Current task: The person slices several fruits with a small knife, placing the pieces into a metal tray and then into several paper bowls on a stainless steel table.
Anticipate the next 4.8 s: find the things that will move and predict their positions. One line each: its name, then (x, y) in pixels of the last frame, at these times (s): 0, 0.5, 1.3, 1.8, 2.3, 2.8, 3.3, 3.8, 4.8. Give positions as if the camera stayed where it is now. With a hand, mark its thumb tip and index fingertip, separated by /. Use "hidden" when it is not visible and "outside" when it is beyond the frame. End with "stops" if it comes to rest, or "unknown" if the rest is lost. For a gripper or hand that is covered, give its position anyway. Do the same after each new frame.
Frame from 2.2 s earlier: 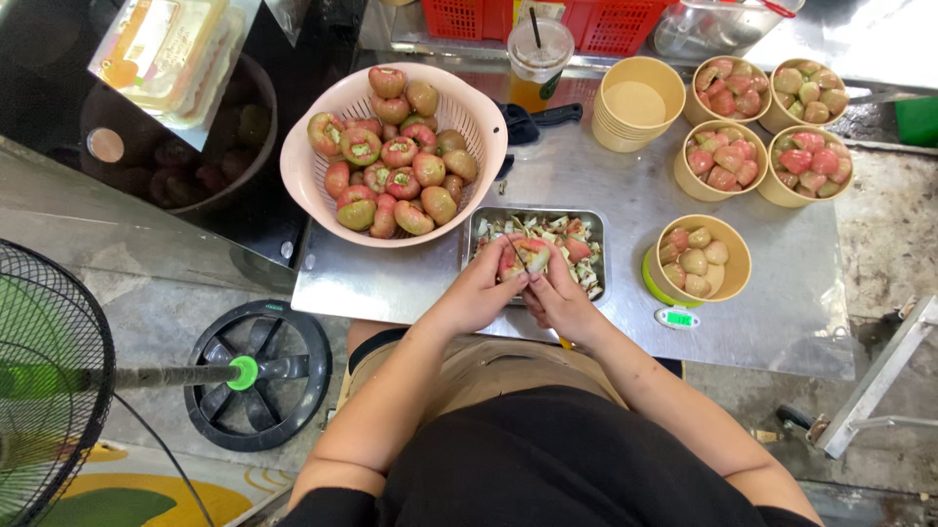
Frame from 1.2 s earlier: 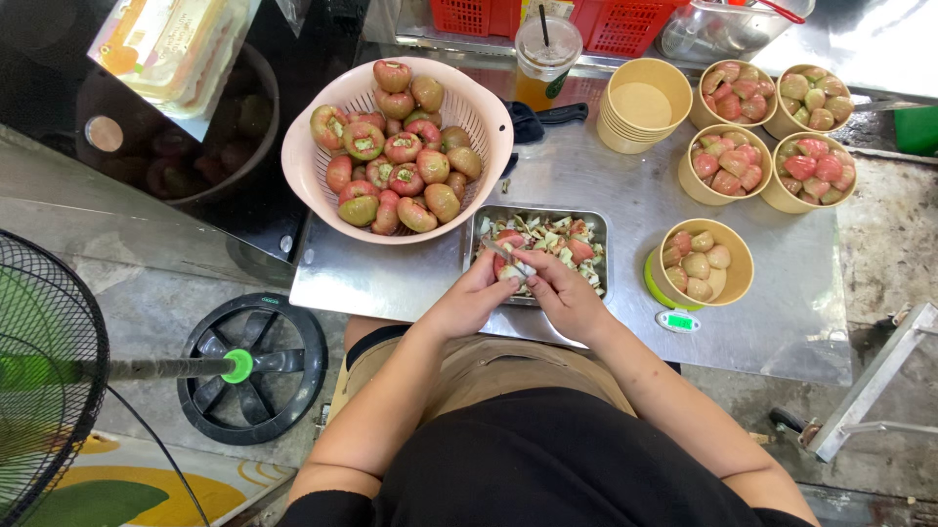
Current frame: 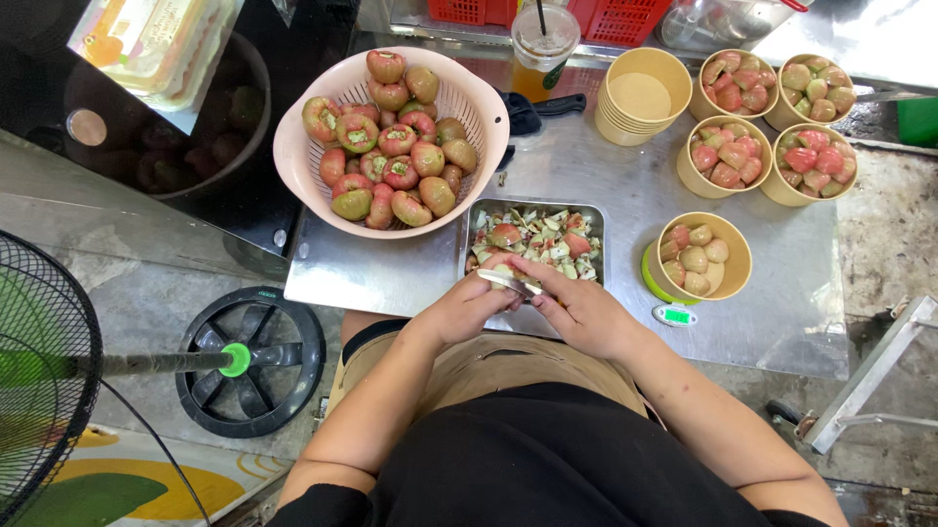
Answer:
small knife with yellow handle: (517, 287) (565, 318) (519, 265) (543, 226) (679, 260) (705, 250) (578, 247) (579, 263) (568, 265)
pink-green rose apple piece: (501, 278) (513, 280) (519, 271) (510, 263) (647, 246) (704, 266) stops
left hand: (512, 294)/(528, 268) (512, 294)/(530, 270) (514, 279)/(527, 261) (506, 280)/(502, 225) (517, 288)/(526, 243) (522, 285)/(527, 250) (491, 271)/(488, 243) (507, 230)/(498, 209) (503, 241)/(515, 214)
right hand: (537, 302)/(516, 259) (542, 267)/(532, 264) (542, 286)/(534, 252) (564, 261)/(554, 223) (640, 256)/(666, 236) (705, 271)/(705, 251) (579, 276)/(585, 249) (580, 280)/(575, 254) (576, 257)/(565, 237)

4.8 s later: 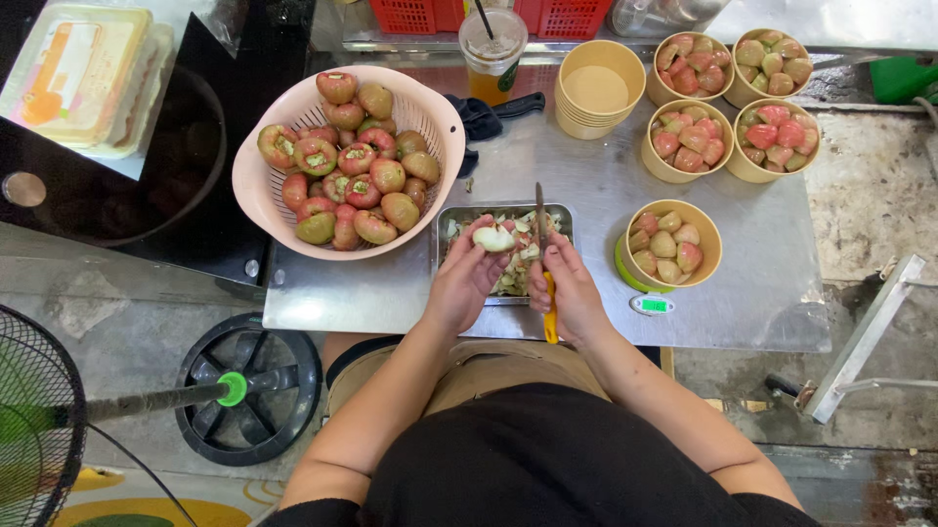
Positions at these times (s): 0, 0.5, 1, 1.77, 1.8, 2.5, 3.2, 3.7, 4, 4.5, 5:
small knife with yellow handle: (545, 263) (519, 277) (513, 248) (523, 275) (523, 279) (517, 271) (554, 260) (730, 213) (676, 207) (689, 210) (612, 244)
pink rose apple wedge: (494, 239) (497, 253) (509, 257) (497, 262) (496, 265) (505, 277) (513, 274) (711, 222) (666, 224) stops
left hand: (478, 245)/(488, 217) (478, 245)/(503, 226) (497, 258)/(508, 228) (502, 277)/(509, 240) (504, 279)/(513, 242) (514, 291)/(522, 270) (517, 297)/(516, 241) (501, 288)/(490, 237) (503, 292)/(498, 247) (470, 282)/(467, 249) (479, 276)/(472, 257)
right hand: (552, 255)/(541, 235) (527, 292)/(520, 239) (526, 272)/(525, 240) (538, 291)/(533, 241) (536, 296)/(528, 246) (524, 279)/(513, 263) (521, 277)/(520, 245) (696, 227)/(711, 219) (671, 228)/(678, 217) (672, 231)/(688, 221) (610, 267)/(608, 238)

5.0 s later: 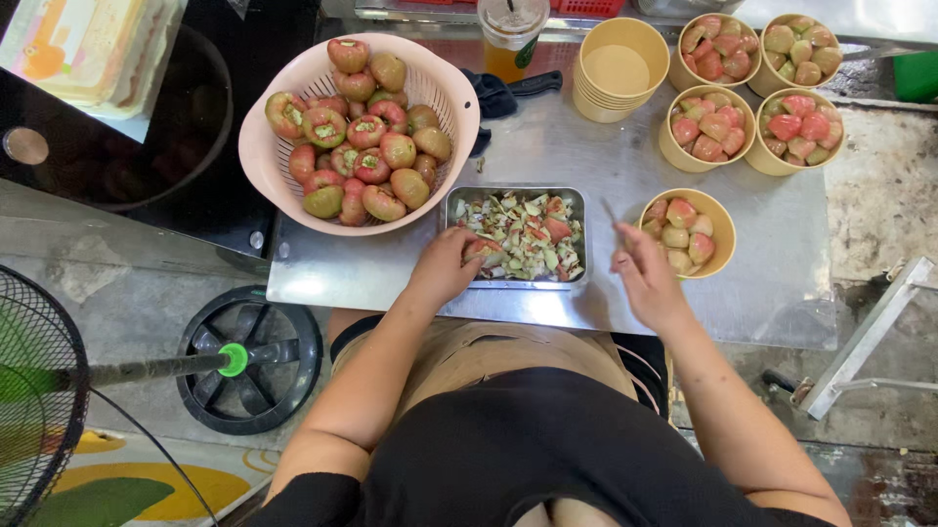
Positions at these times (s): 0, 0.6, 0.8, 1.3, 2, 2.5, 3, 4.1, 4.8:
small knife with yellow handle: (619, 234) (524, 274) (524, 272) (537, 271) (531, 255) (508, 250) (541, 253) (552, 251) (746, 201)
rose apple piece with white flesh: (476, 252) (506, 242) (508, 240) (491, 254) (497, 237) (500, 243) (481, 237) (492, 255) (714, 217)
pale rose apple wedge: hidden hidden hidden (523, 243) hidden hidden (475, 262) (464, 268) (478, 258)
left hand: (480, 262)/(473, 242) (495, 245)/(498, 221) (496, 244)/(496, 219) (476, 251)/(499, 234) (485, 245)/(492, 213) (495, 257)/(498, 220) (460, 231)/(482, 217) (495, 270)/(503, 237) (487, 273)/(491, 235)
right hand: (614, 258)/(614, 228) (523, 268)/(515, 226) (520, 266)/(513, 228) (544, 254)/(522, 242) (536, 263)/(524, 237) (521, 275)/(516, 236) (551, 243)/(532, 230) (551, 232)/(532, 225) (720, 224)/(731, 211)

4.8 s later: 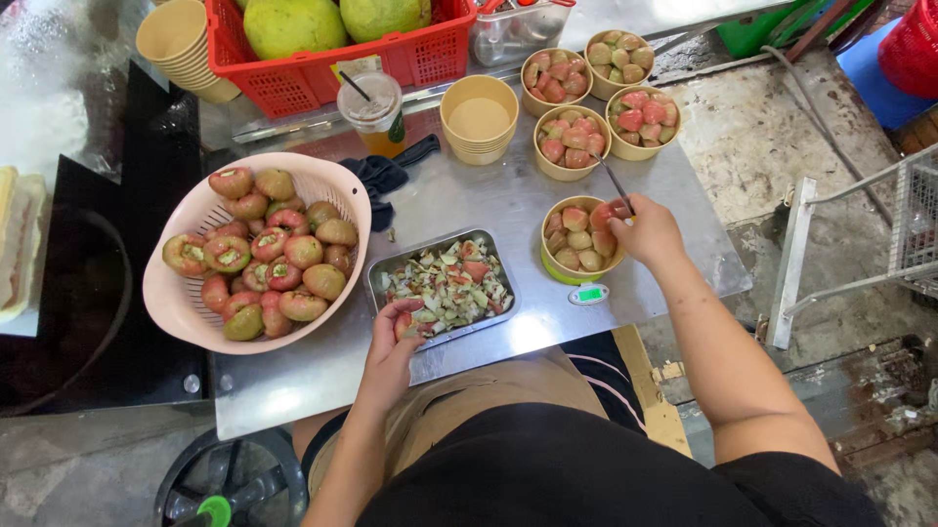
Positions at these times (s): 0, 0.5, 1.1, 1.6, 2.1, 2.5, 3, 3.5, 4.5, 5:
small knife with yellow handle: (623, 195) (606, 210) (432, 310) (455, 319) (427, 317) (423, 311) (473, 302) (470, 291) (577, 222) (482, 259)
rose apple piece with white flesh: (605, 215) (599, 223) (581, 237) stops
pale rose apple wedge: (406, 325) (420, 319) (417, 313) (412, 310) (406, 316) (411, 317) (410, 320) (442, 305) (583, 245) (583, 249)
left hand: (419, 337)/(412, 300) (413, 313)/(424, 289) (422, 324)/(410, 282) (400, 314)/(409, 282) (421, 318)/(414, 286) (427, 325)/(426, 300) (421, 325)/(420, 295) (435, 326)/(433, 302) (425, 322)/(418, 300) (368, 268)/(365, 251)
right hand: (611, 220)/(616, 207) (598, 233)/(610, 220) (454, 327)/(427, 290) (457, 309)/(434, 298) (449, 325)/(427, 283) (444, 326)/(427, 303) (464, 285)/(448, 269) (449, 305)/(443, 291) (572, 249)/(589, 244) (485, 277)/(492, 271)

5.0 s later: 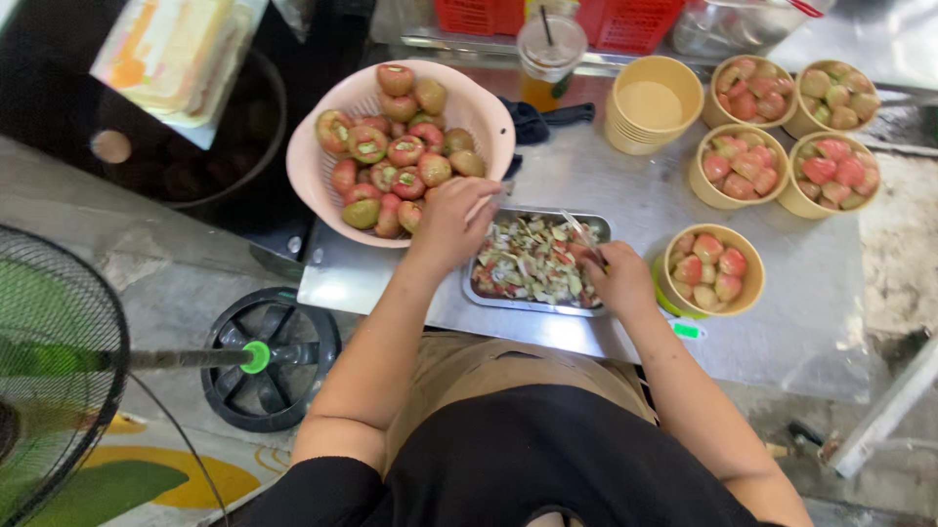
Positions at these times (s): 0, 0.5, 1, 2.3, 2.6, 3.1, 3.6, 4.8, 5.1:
small knife with yellow handle: (589, 243) (623, 303) (618, 314) (568, 299) (550, 264) (548, 287) (543, 284) (543, 314) (554, 286)
whole green-pink rose apple: hidden hidden (372, 127) (531, 235) (536, 239) (532, 246) (493, 248) (520, 257) (503, 259)
left hand: (492, 209)/(495, 191) (372, 227)/(355, 180) (372, 128)/(379, 96) (546, 254)/(534, 217) (543, 250)/(532, 223) (535, 252)/(519, 230) (478, 235)/(495, 227) (529, 256)/(528, 241) (513, 271)/(527, 237)
right hand: (585, 261)/(594, 258) (602, 309)/(603, 297) (596, 316)/(599, 305) (556, 272)/(551, 228) (551, 274)/(557, 232) (550, 279)/(549, 236) (544, 266)/(538, 255) (525, 277)/(524, 248) (560, 269)/(533, 274)

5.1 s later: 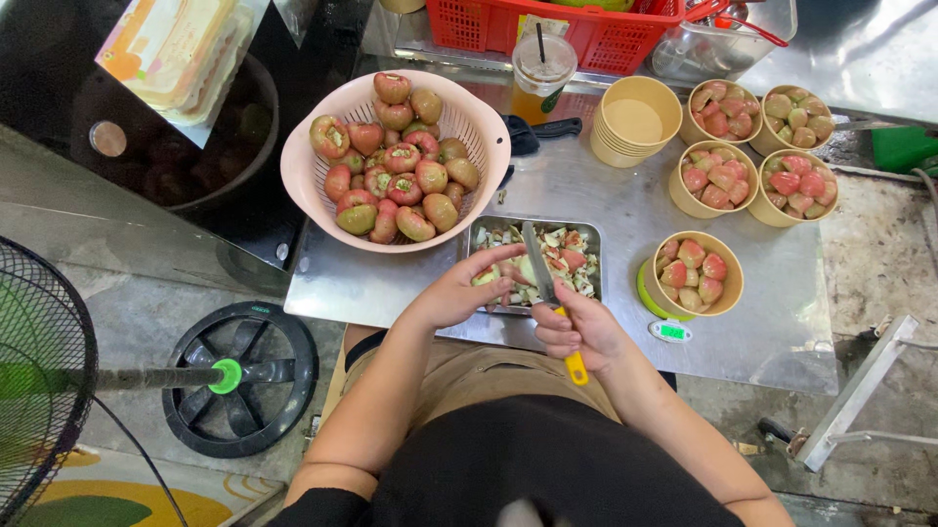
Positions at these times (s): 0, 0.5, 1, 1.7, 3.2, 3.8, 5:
small knife with yellow handle: (553, 300) (554, 277) (530, 269) (568, 266) (573, 292) (714, 303) (658, 254)
whole green-pink rose apple: (503, 272) (516, 273) (517, 275) (507, 274) (516, 271) (492, 282) (533, 288)
left hand: (514, 284)/(526, 252) (526, 286)/(526, 249) (531, 290)/(529, 252) (508, 278)/(518, 253) (515, 285)/(526, 253) (494, 298)/(493, 266) (529, 306)/(535, 268)
right hand: (558, 284)/(532, 288) (558, 294)/(547, 266) (540, 294)/(531, 266) (563, 273)/(560, 239) (558, 267)/(552, 253) (687, 272)/(697, 258) (661, 280)/(659, 248)

